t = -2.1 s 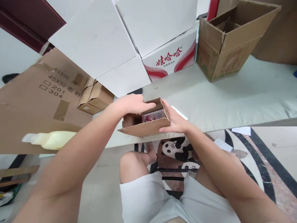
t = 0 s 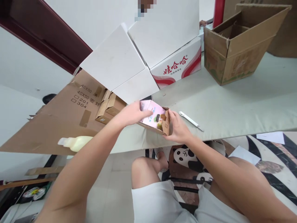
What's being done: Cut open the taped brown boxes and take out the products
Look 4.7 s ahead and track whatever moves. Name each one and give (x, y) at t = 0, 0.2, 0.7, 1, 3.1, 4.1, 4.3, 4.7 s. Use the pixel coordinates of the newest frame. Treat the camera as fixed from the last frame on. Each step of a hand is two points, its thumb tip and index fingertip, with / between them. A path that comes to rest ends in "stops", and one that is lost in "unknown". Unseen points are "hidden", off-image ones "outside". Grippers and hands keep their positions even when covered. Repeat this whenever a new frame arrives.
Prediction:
small brown cardboard box with notched flaps: (158, 123) (161, 116) (149, 107) (151, 108) stops
pink product box: (153, 115) (130, 103) (132, 167) (142, 178) (251, 92) (242, 76) (234, 67) (215, 55)
left hand: (152, 114)/(144, 110) (121, 101)/(122, 98) (116, 169)/(123, 158) (128, 176)/(137, 155) (150, 132)/(150, 128) (151, 132)/(150, 127) (151, 132)/(150, 128) (152, 135)/(151, 130)
right hand: (162, 136)/(167, 109) (165, 129)/(170, 105) (150, 125)/(159, 103) (154, 154)/(153, 148) (260, 90)/(270, 84) (235, 79)/(249, 72) (231, 72)/(246, 62) (207, 70)/(217, 54)

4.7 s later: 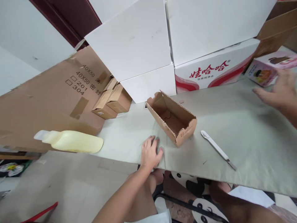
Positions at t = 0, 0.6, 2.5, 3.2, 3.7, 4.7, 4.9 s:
small brown cardboard box with notched flaps: (172, 118) (172, 120) hidden hidden (270, 54) stops
taped brown cardboard box: (119, 99) (119, 99) (119, 99) (119, 103) (125, 113) (174, 126) (185, 130)
white utility knife: (217, 149) (217, 149) (217, 149) hidden hidden (211, 138) (271, 135)
left hand: (158, 148)/(159, 140) (160, 147)/(160, 141) (164, 151)/(161, 143) (166, 154)/(161, 145) (164, 153)/(161, 147) (146, 122)/(151, 119) (159, 133)/(157, 119)
right hand: (251, 86)/(274, 69) (189, 139)/(182, 133) unknown

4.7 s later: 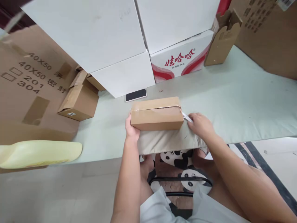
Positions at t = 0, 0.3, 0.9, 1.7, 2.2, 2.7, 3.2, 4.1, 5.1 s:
taped brown cardboard box: (156, 114) (166, 116) (178, 120) (172, 121) (174, 121) (176, 120) (175, 121) (178, 121) (183, 121)
white utility knife: (187, 118) (223, 102) (195, 119) (190, 121) (190, 125) (185, 134) (187, 135) (206, 135) (207, 143)
left hand: (128, 114)/(134, 111) (143, 121)/(139, 110) (162, 133)/(156, 118) (164, 135)/(159, 122) (164, 134)/(158, 122) (164, 134)/(158, 122) (164, 134)/(157, 122) (158, 135)/(155, 121) (160, 128)/(160, 119)
right hand: (189, 121)/(187, 119) (212, 108)/(214, 108) (183, 119)/(190, 117) (180, 120)/(187, 119) (181, 128)/(188, 124) (187, 133)/(183, 139) (180, 135)/(179, 138) (200, 132)/(201, 135) (196, 140)/(200, 143)

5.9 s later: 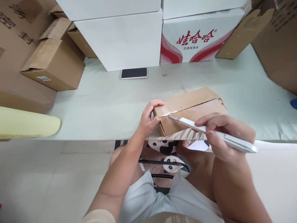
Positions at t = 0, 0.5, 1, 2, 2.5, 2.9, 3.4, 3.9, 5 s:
taped brown cardboard box: (189, 110) (189, 111) (178, 112) (171, 116) (173, 121) (167, 120) (165, 119) (166, 120) (181, 117)
white utility knife: (214, 134) (249, 123) (217, 101) (207, 102) stops
yellow product box: hidden hidden (176, 121) (176, 121) (176, 121) (176, 121) (172, 121) (178, 122) (192, 116)
left hand: (162, 116)/(163, 105) (163, 114)/(161, 104) (149, 98)/(148, 106) (125, 105)/(132, 115) (164, 123)/(150, 128) (161, 114)/(152, 118) (151, 120)/(147, 122) (153, 125)/(152, 126) (176, 108)/(157, 115)
right hand: (202, 130)/(206, 135) (272, 128)/(267, 133) (203, 108)/(203, 103) (215, 145)/(200, 128) (203, 143)/(210, 134) (201, 141)/(206, 132) (201, 139)/(206, 132) (199, 139)/(205, 132) (193, 136)/(199, 126)

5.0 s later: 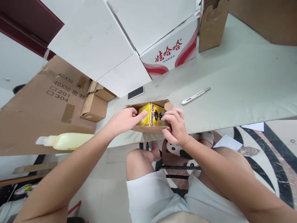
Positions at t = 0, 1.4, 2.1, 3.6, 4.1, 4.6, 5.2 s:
taped brown cardboard box: (151, 118) (176, 86) (174, 89) stops
yellow product box: (151, 115) (133, 143) (151, 126) (246, 69) (212, 53) (186, 47) (186, 47)
left hand: (147, 112)/(138, 120) (121, 139)/(127, 135) (124, 122)/(130, 115) (159, 122)/(157, 128) (163, 118)/(162, 124) (164, 118)/(166, 122) (160, 124)/(163, 127)
right hand: (163, 129)/(160, 121) (174, 97)/(184, 83) (155, 132)/(160, 114) (257, 83)/(254, 75) (220, 51)/(225, 57) (206, 53)/(203, 58) (168, 91)/(179, 91)

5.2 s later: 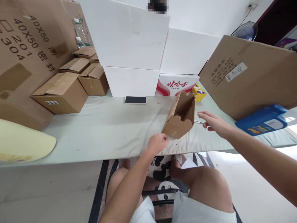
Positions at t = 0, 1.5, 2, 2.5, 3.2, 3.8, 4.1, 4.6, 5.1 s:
taped brown cardboard box: (180, 115) (208, 100) (204, 95) (210, 98) (199, 88) (186, 93) stops
taped brown cardboard box: (94, 80) (94, 80) (94, 80) (94, 80) (94, 80) (94, 80) (94, 80) (92, 87) (150, 118)
left hand: (166, 139)/(166, 143) (168, 133)/(168, 138) (170, 133)/(170, 137) (168, 132)/(168, 138) (167, 133)/(168, 137) (162, 133)/(163, 136) (149, 132)/(149, 136) (137, 125)/(137, 130) (111, 125)/(111, 124)
right hand: (197, 113)/(197, 115) (221, 96)/(225, 98) (220, 93)/(220, 92) (226, 101)/(231, 100) (198, 91)/(200, 93) (157, 99)/(156, 98) (99, 96)/(96, 89) (93, 96)/(92, 84) (164, 116)/(162, 108)

